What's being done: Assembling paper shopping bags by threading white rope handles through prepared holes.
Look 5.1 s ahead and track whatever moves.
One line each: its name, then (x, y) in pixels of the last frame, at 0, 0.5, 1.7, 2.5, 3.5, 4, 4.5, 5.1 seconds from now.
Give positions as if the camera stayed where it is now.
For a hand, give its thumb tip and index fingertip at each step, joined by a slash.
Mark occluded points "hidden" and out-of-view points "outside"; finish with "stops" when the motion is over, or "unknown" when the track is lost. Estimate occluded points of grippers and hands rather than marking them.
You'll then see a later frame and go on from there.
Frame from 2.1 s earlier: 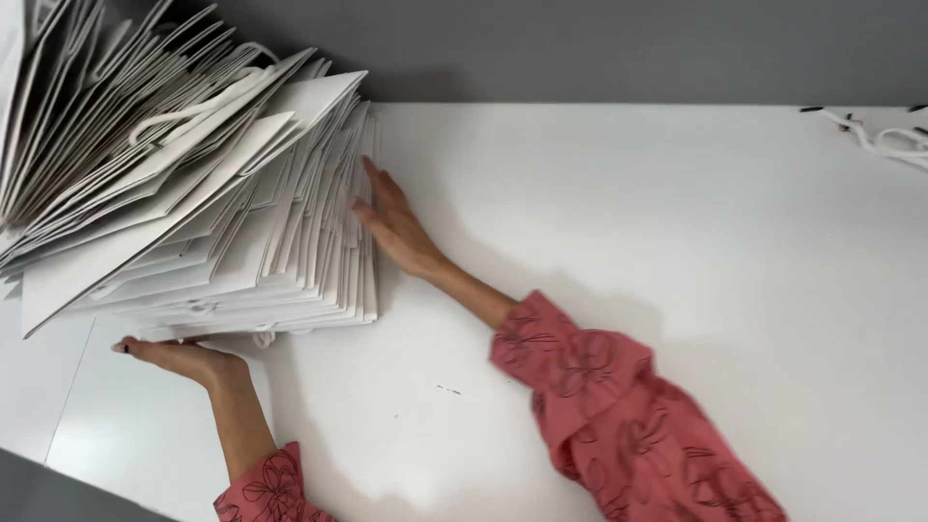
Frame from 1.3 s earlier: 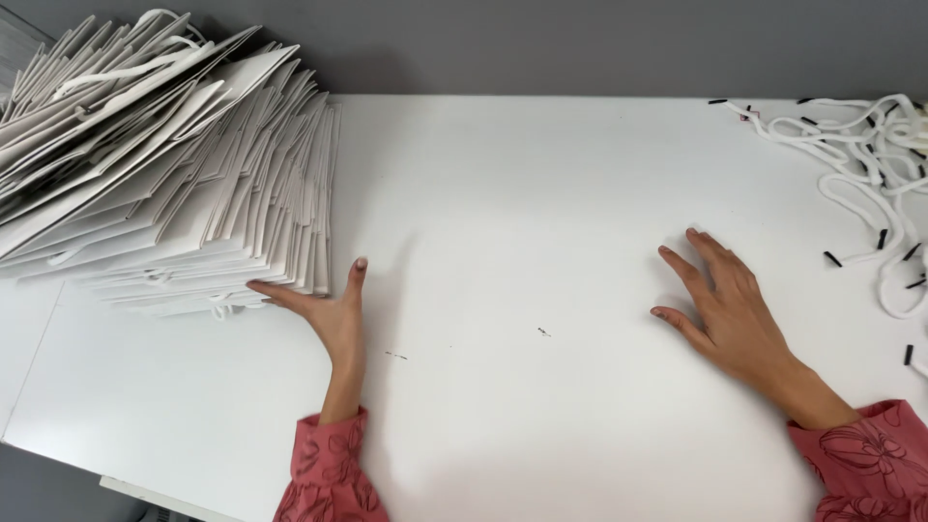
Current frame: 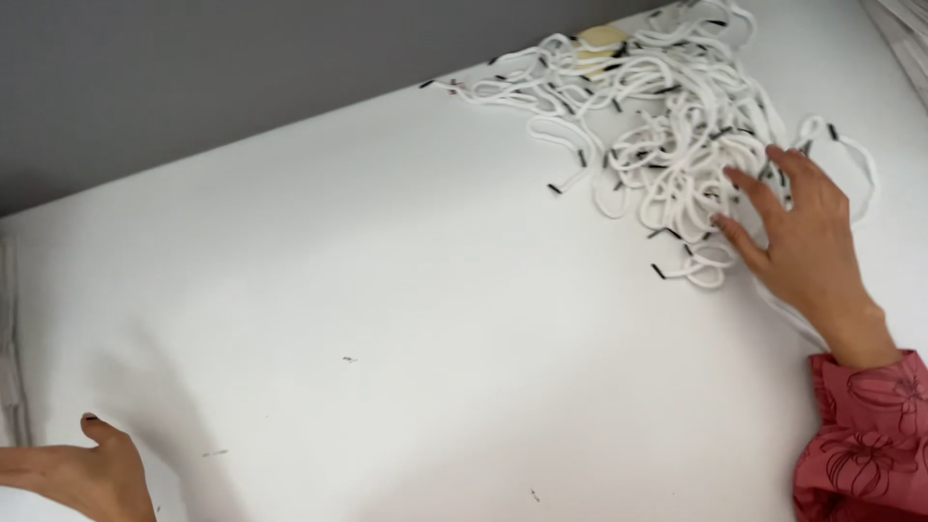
tangled pile of white rope handles: (674, 130) (736, 158) hidden (708, 179) (708, 179) hidden hidden (594, 189)
white rope handle with black tips: hidden hidden (513, 245) (526, 443) outside outside (428, 439) (367, 505)
white rope handle with black tips: hidden hidden (593, 296) (593, 296) (498, 356) (594, 293) (594, 293) hidden
left hand: (80, 411)/outside (327, 273)/(282, 228) (517, 253)/(527, 232) outside/(527, 503) outside outside outside/(444, 450) outside/(375, 521)
right hand: (717, 221)/(731, 177) (774, 187)/(840, 124) unknown

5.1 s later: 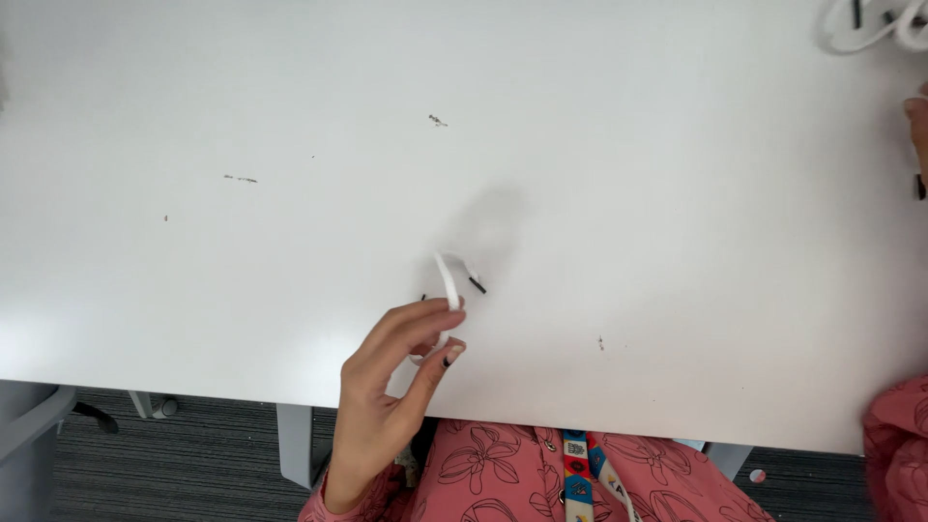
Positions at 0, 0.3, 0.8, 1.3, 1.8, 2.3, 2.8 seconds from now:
tangled pile of white rope handles: (884, 22) outside stops
white rope handle with black tips: (451, 293) (546, 327) (728, 342) (841, 368) (819, 374) (819, 329) (758, 252)
left hand: (449, 346)/(460, 311) (516, 384)/(549, 357) (623, 371)/(669, 354) (657, 332)/(693, 332) (682, 344)/(688, 335) (659, 317)/(655, 332) (657, 262)/(667, 263)
right hand: (725, 253)/(706, 230) (749, 235)/(760, 205) (786, 351)/(760, 339) outside (919, 408)/(895, 387) outside outside

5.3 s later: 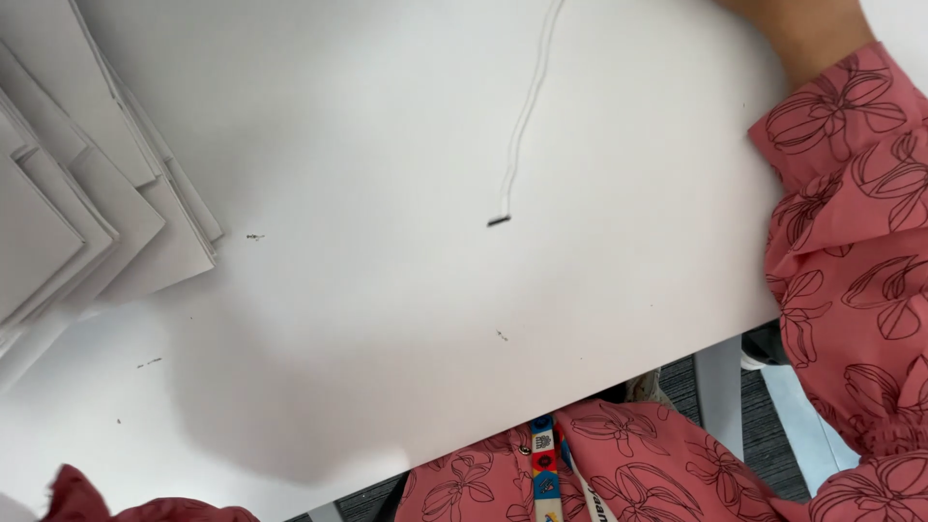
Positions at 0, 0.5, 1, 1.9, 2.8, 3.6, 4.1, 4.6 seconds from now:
white rope handle with black tips: hidden hidden (728, 234) (650, 237) (629, 227) (639, 219) (622, 220) (641, 213)
white paper bag with cafe logo: hidden (434, 301) (448, 263) (475, 286) (452, 294) stops

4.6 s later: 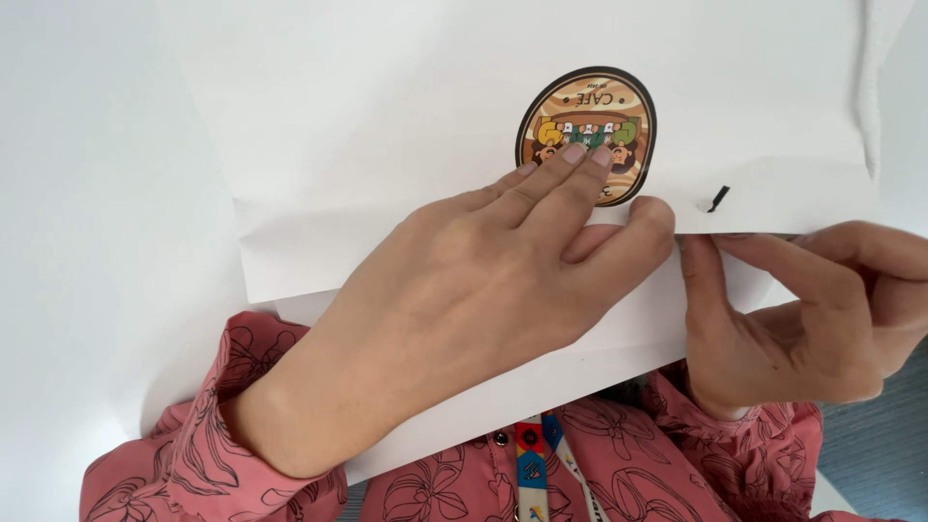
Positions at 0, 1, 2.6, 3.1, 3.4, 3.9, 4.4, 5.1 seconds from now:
white rope handle with black tips: (870, 101) (865, 124) (809, 199) (784, 218) (766, 232) (729, 261) (739, 265) (731, 261)
white paper bag with cafe logo: (536, 145) (533, 142) (549, 130) (577, 133) (585, 140) (598, 157) (588, 162) (590, 165)
left hand: (616, 221)/(616, 197) (610, 230)/(605, 200) (544, 250)/(594, 206) (470, 255)/(467, 207) (491, 255)/(474, 213) (515, 234)/(493, 209) (515, 237)/(491, 218) (511, 228)/(493, 211)
right hand: (691, 235)/(746, 240) (690, 227)/(740, 239) (885, 83)/(902, 69) unknown

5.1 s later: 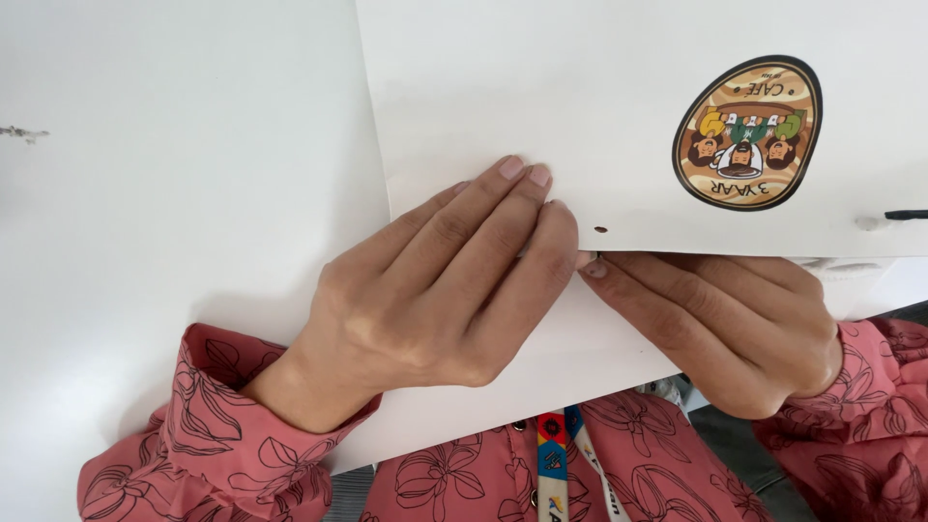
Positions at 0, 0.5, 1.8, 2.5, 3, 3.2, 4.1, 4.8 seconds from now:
white rope handle with black tips: (844, 268) (850, 266) (890, 268) (896, 263) (908, 262) (898, 253) (923, 255) (918, 237)
white paper bag with cafe logo: (667, 145) (680, 138) (756, 53) (754, 41) (774, 48) (759, 44) (740, 31) (715, 36)
left hand: (563, 218)/(543, 198) (559, 206)/(549, 193) (577, 257)/(574, 217) (566, 247)/(574, 218) (572, 237)/(582, 223) (560, 239)/(570, 226) (593, 237)/(594, 209) (579, 202)/(563, 191)
right hand: (616, 287)/(606, 253) (615, 279)/(607, 247) (644, 294)/(635, 261) (647, 293)/(631, 262) (648, 280)/(641, 254) (637, 275)/(645, 244) (616, 235)/(625, 211) (657, 235)/(638, 213)

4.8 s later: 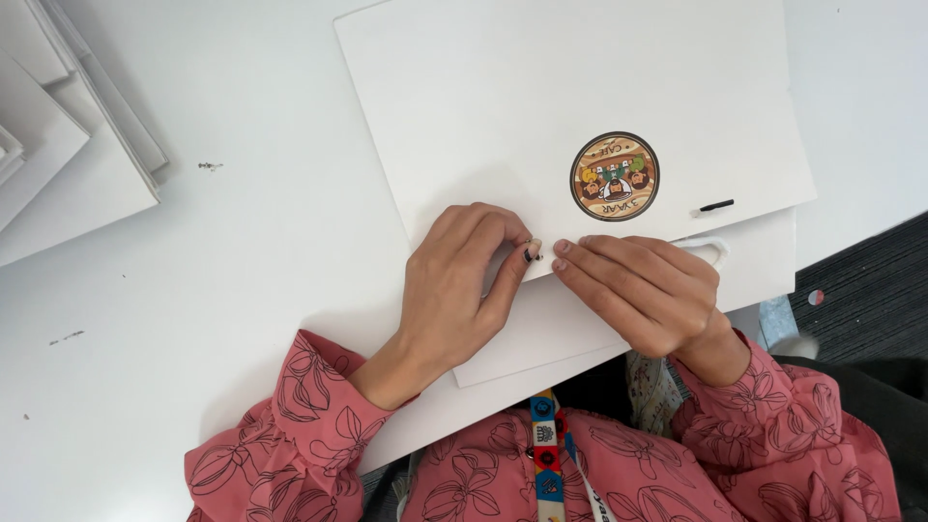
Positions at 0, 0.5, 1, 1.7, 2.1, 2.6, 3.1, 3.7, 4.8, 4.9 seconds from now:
white rope handle with black tips: (710, 249) (610, 265) (657, 373) (675, 338) (670, 335) (675, 341) (660, 347) (654, 334) (583, 280) (566, 273)
white paper bag with cafe logo: (580, 160) (582, 165) (582, 173) (575, 164) (554, 166) (554, 172) (566, 169) (573, 151) (602, 147) (602, 147)
left hand: (528, 250)/(518, 244) (545, 283)/(543, 230) (529, 276)/(524, 237) (567, 290)/(572, 249) (618, 249)/(641, 210) (620, 247)/(636, 217) (623, 242)/(635, 219) (611, 236)/(630, 209) (521, 291)/(512, 231) (515, 285)/(508, 239)
right hand: (577, 266)/(562, 252) (648, 273)/(638, 260) (651, 406)/(630, 381) (717, 227)/(710, 204) (723, 225)/(708, 205) (723, 248)/(697, 210) (713, 216)/(678, 201) (702, 269)/(731, 259) (601, 279)/(606, 255) (569, 277)/(569, 245)

